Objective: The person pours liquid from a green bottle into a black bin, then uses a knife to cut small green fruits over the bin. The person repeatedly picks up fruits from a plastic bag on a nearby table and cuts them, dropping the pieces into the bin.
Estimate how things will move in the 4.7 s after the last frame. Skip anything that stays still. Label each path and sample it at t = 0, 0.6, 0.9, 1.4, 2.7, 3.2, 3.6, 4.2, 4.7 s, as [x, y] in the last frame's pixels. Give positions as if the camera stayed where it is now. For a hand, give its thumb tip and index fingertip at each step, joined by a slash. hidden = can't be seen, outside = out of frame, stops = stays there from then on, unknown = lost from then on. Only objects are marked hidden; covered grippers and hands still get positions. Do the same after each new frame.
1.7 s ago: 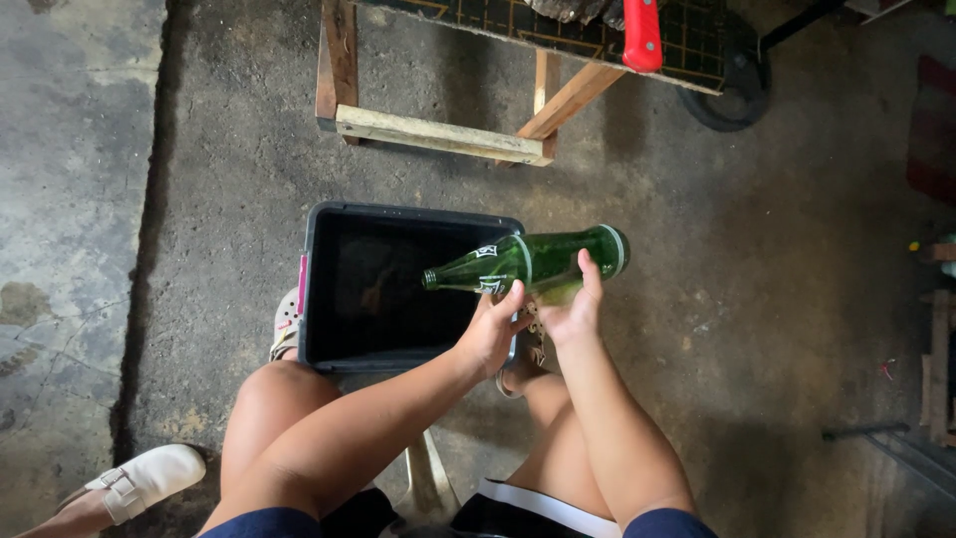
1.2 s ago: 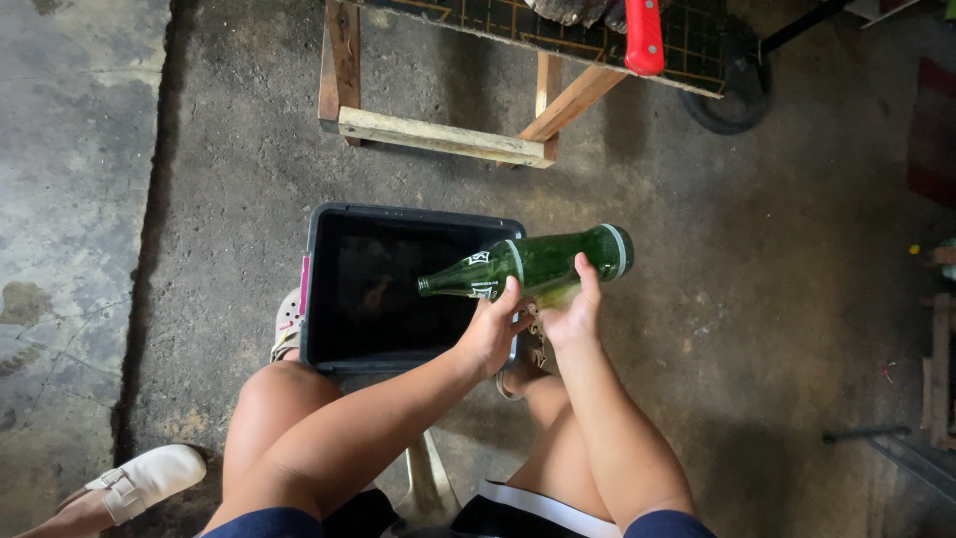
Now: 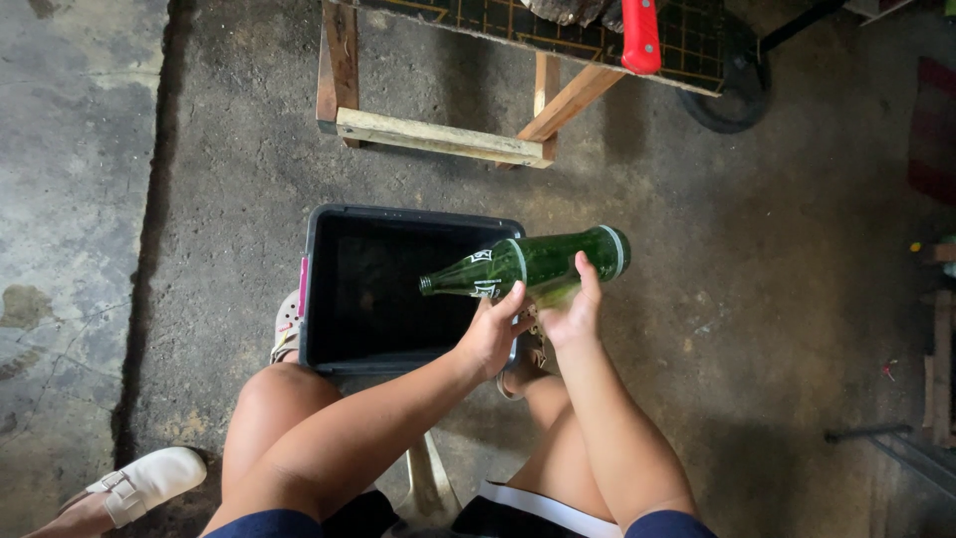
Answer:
left hand: [526, 270]/[519, 282] [530, 277]/[518, 275] [530, 277]/[515, 269] [516, 338]/[499, 301] [467, 407]/[470, 377] [469, 412]/[471, 384] stops
right hand: [580, 240]/[559, 252] [579, 243]/[561, 253] [578, 241]/[562, 254] [583, 241]/[570, 247] [581, 237]/[570, 239] [588, 231]/[569, 233] [589, 231]/[574, 235] stops

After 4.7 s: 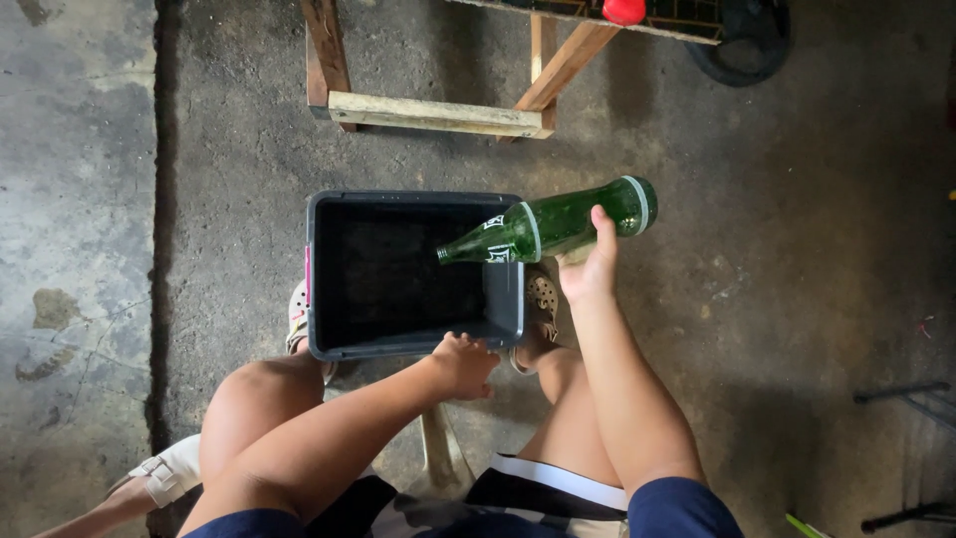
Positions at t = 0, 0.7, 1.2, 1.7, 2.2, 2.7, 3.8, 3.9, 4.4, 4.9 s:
right hand: [599, 203]/[588, 209] [600, 202]/[586, 209] [595, 206]/[580, 214] [594, 202]/[584, 209] [593, 205]/[586, 212] [599, 213]/[579, 206] [595, 212]/[596, 202] [594, 212]/[598, 203] [594, 213]/[593, 201] [571, 222]/[614, 218]

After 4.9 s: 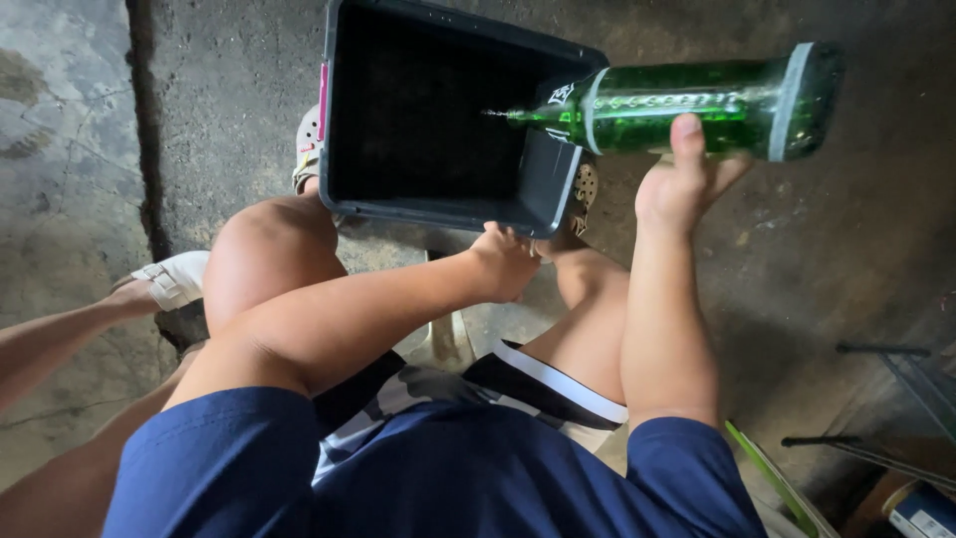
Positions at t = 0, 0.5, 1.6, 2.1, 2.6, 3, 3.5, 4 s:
green glass bottle: [672, 108] [660, 99] [583, 179] [520, 256] [494, 323] [488, 305] [472, 244] [485, 242]
black plastic bin: [454, 117] [447, 119] [471, 131] stops
left hand: [520, 295]/[528, 257] [526, 291]/[530, 256] [502, 195]/[518, 206] [460, 190]/[528, 238] [497, 236]/[512, 267] [489, 227]/[506, 252] [478, 203]/[504, 230] [484, 200]/[512, 230]
right hand: [682, 110]/[739, 118] [615, 105]/[699, 70] [546, 191]/[635, 155] [503, 290]/[537, 250] [492, 333]/[509, 333] [502, 326]/[499, 310] [641, 214]/[680, 169] [634, 205]/[654, 165]

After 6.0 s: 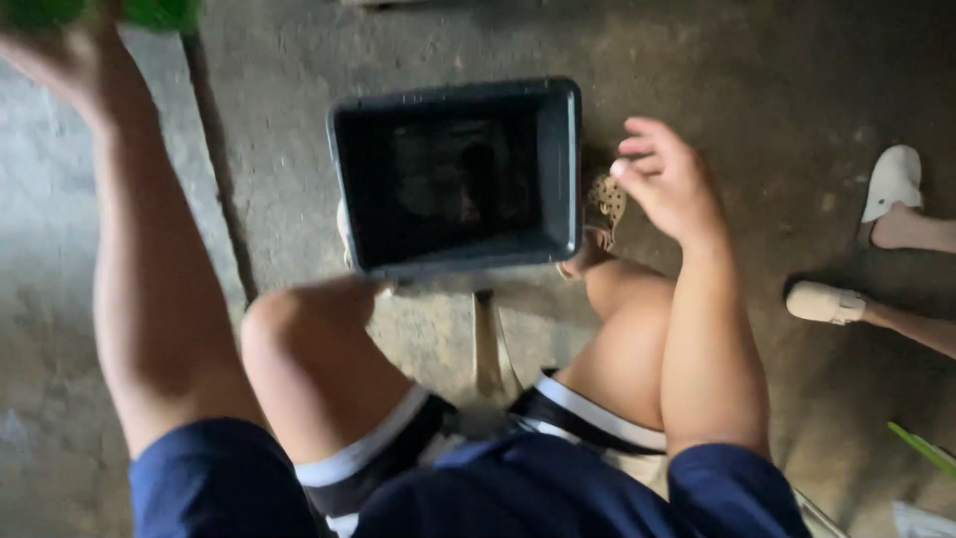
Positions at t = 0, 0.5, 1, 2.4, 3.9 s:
green glass bottle: [112, 10] [274, 42] [301, 51] [306, 88] [306, 88]
left hand: [138, 1]/outside [305, 67]/[245, 34] [330, 83]/[277, 46] [328, 149]/[300, 121] [333, 178]/[300, 134]
right hand: [619, 172]/[627, 130] [534, 138]/[540, 98] [519, 135]/[526, 94] [525, 200]/[534, 159] [560, 202]/[585, 192]

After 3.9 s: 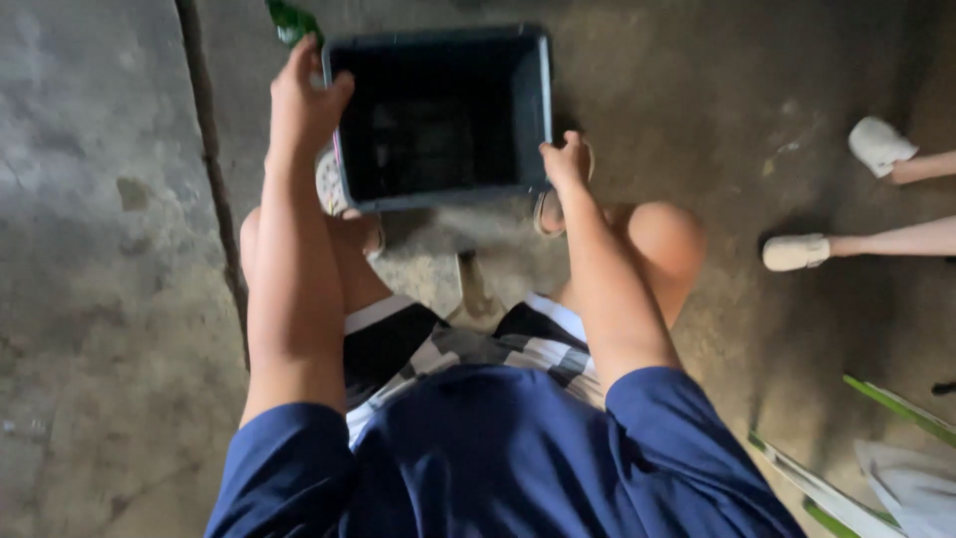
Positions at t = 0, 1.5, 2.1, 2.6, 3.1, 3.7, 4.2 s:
red-handled knife: outside outside outside outside outside [707, 94] [721, 91]
left hand: [346, 80]/[316, 38] [348, 54]/[323, 29] [400, 54]/[379, 26] [407, 34]/[389, 11] [398, 55]/[378, 31] [498, 227]/[488, 215] [507, 279]/[494, 270]
right hand: [544, 144]/[565, 138] [559, 127]/[575, 122] outside outside outside [637, 148]/[652, 116] [652, 145]/[676, 121]

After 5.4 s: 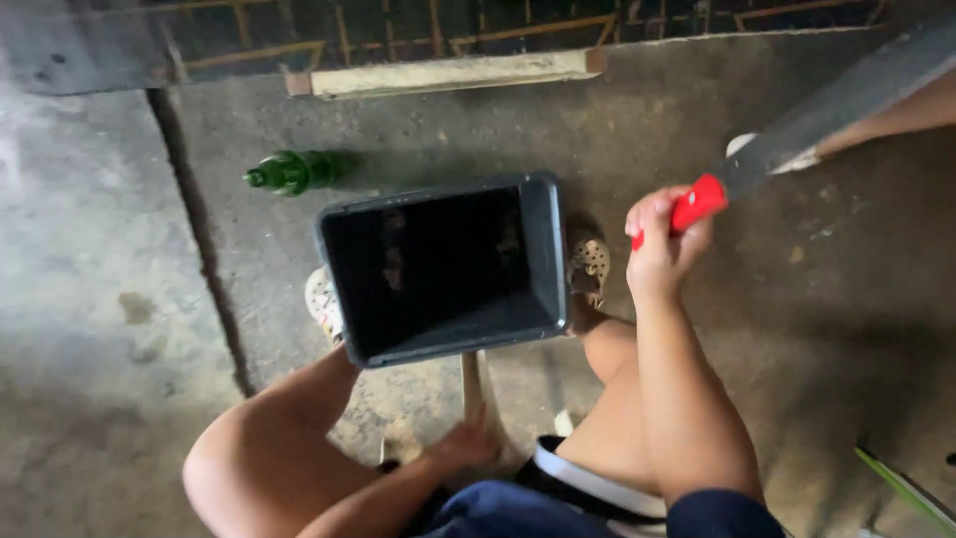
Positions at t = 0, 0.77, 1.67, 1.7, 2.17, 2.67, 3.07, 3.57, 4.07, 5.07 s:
black plastic bin: [444, 269] [444, 269] [444, 269] [444, 269] [447, 255] [449, 258] [470, 235] [480, 210] [486, 194] [492, 272]
red-handled knife: [769, 152] [828, 302] [810, 370] [812, 369] [797, 365] [783, 335] [799, 333] [813, 326] [876, 347] [876, 370]
left hand: [504, 445]/[485, 402] [489, 353]/[486, 355] [460, 344]/[446, 335] [456, 346]/[442, 342] [435, 326]/[430, 321] [456, 344]/[435, 333] [445, 301]/[453, 305] [448, 276]/[448, 279] [444, 254]/[449, 264] [532, 394]/[535, 376]
right hand: [662, 195]/[660, 195] [718, 311]/[718, 313] [717, 353]/[705, 360] [717, 352]/[704, 359] [718, 348]/[699, 356] [708, 323]/[694, 333] [742, 318]/[722, 321] [763, 313]/[736, 313] [808, 320]/[778, 319] [771, 345]/[757, 332]

